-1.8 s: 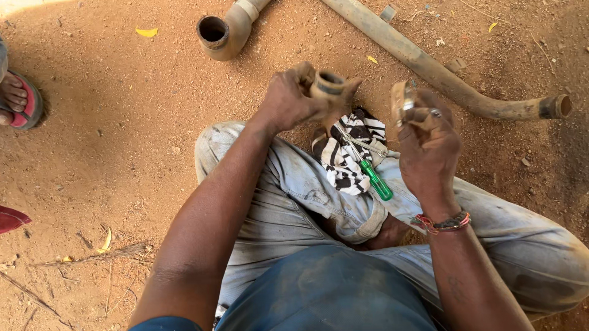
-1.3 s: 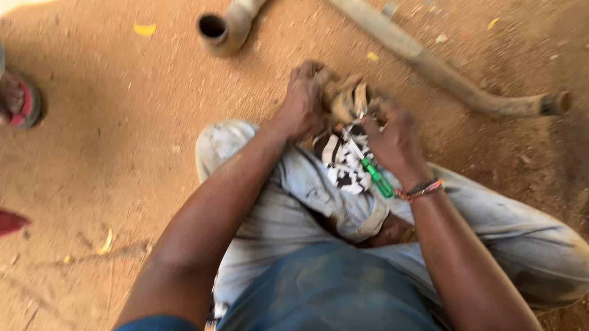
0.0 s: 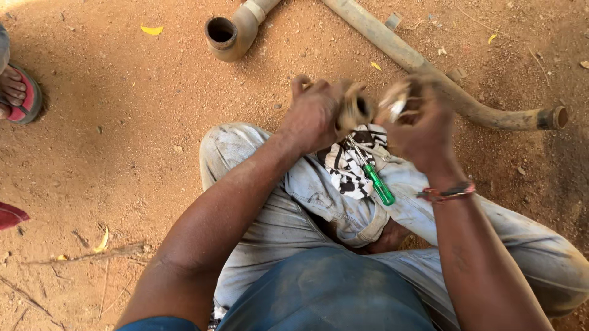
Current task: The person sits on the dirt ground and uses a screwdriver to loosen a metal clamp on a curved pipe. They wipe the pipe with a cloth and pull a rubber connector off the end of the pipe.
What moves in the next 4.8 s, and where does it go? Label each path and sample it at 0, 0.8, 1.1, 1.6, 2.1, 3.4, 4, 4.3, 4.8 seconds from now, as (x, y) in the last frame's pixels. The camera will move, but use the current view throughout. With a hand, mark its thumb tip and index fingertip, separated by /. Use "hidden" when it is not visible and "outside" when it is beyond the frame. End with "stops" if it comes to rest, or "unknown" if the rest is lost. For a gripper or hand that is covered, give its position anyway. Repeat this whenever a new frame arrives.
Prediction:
tan rubber elbow hose: (350, 105) (331, 75) (345, 85) (355, 109) (342, 116) (322, 85) (324, 87) (326, 91) (325, 93)
metal hose clamp: (396, 102) (356, 107) (371, 104) (363, 103) (350, 108) (315, 81) (317, 85) (320, 86) (317, 92)
green-handled screwdriver: (369, 170) (369, 170) (369, 170) (369, 170) (369, 170) (368, 123) (362, 123) (371, 125) (366, 131)
left hand: (351, 127)/(352, 82) (315, 58)/(321, 61) (336, 78)/(334, 78) (348, 108)/(343, 103) (347, 92)/(351, 113) (313, 52)/(341, 66) (317, 58)/(327, 84) (318, 63)/(329, 88) (315, 67)/(322, 91)
right hand: (383, 115)/(396, 89) (341, 121)/(358, 92) (350, 111)/(373, 88) (349, 127)/(362, 93) (355, 122)/(380, 83) (376, 139)/(376, 120) (380, 134)/(372, 127) (378, 142)/(392, 133) (375, 149)/(389, 143)

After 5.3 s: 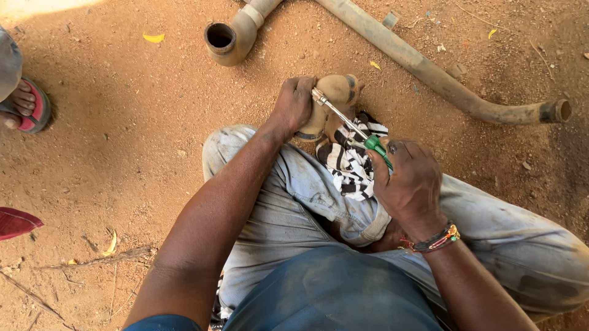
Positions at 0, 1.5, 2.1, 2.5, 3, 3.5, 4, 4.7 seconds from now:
tan rubber elbow hose: (327, 96) (328, 93) (330, 94) (330, 93) (336, 88) (337, 93) (338, 91) (339, 88)
metal hose clamp: (318, 96) (319, 94) (321, 95) (321, 96) (329, 84) (330, 88) (332, 87) (332, 82)
green-handled screwdriver: (364, 136) (359, 137) (362, 140) (360, 140) (377, 125) (371, 134) (376, 132) (375, 130)
left hand: (312, 73)/(318, 96) (314, 73)/(320, 96) (315, 73)/(322, 94) (317, 65)/(326, 86) (344, 113)/(329, 76) (342, 113)/(330, 82) stops
right hand: (372, 154)/(381, 147) (368, 152)/(363, 164) (369, 155)/(374, 152) (376, 154)/(367, 154) (385, 142)/(395, 141) (375, 152)/(388, 149) (380, 149)/(390, 141) (382, 146)/(387, 143)

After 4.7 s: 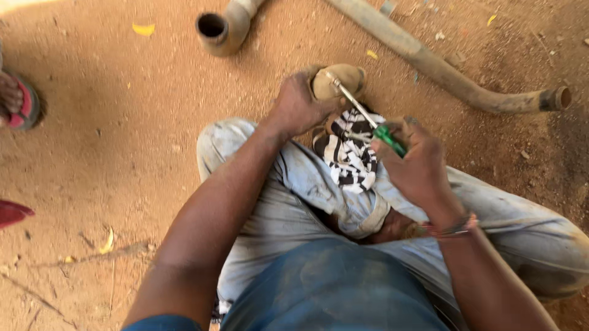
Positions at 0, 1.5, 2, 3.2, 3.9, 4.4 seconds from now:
left hand: (341, 103)/(328, 76) (343, 108)/(331, 83) (344, 110)/(334, 91) (336, 103)/(327, 80) stops
right hand: (381, 141)/(386, 137) (389, 143)/(387, 128) (389, 141)/(386, 125) (378, 135)/(385, 126) (375, 137)/(376, 127) (372, 134)/(383, 117)

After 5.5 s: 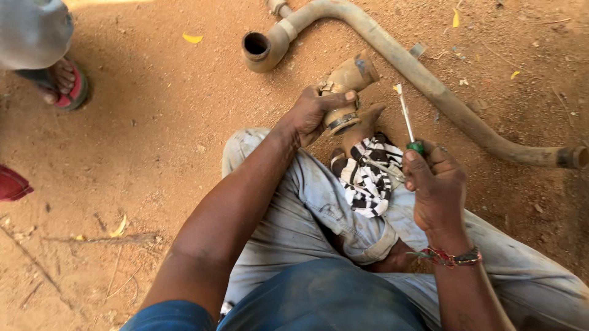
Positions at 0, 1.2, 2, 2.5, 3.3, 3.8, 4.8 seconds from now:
tan rubber elbow hose: (341, 89) (345, 99) (353, 111) (356, 112) (333, 93) (334, 95) (334, 99)
metal hose clamp: (328, 89) (329, 97) (336, 103) (340, 111) (315, 99) (317, 101) (321, 106)
green-handled screwdriver: (411, 138) (358, 120) (369, 122) (375, 124) (392, 137) (378, 136) (372, 140)
left hand: (355, 95)/(360, 92) (345, 85)/(356, 91) (365, 110)/(369, 106) (367, 134)/(371, 112) (347, 99)/(337, 89) (350, 104)/(337, 92) (350, 108)/(337, 93)
right hand: (410, 156)/(409, 149) (348, 145)/(356, 132) (363, 143)/(367, 139) (365, 144)/(367, 133) (403, 149)/(409, 144) (402, 144)/(390, 134) (386, 154)/(377, 138)

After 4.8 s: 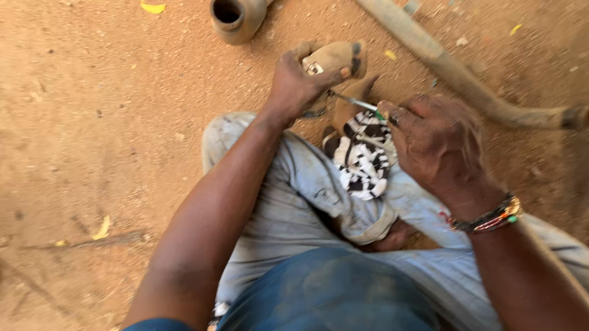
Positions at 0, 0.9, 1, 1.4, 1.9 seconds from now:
left hand: (349, 72)/(332, 54) (351, 75)/(335, 56) (351, 78)/(336, 59) (347, 76)/(334, 60) (343, 66)/(327, 42)
right hand: (392, 125)/(382, 106) (385, 129)/(391, 116) (380, 130)/(394, 133) (390, 125)/(397, 107) (392, 116)/(391, 105)

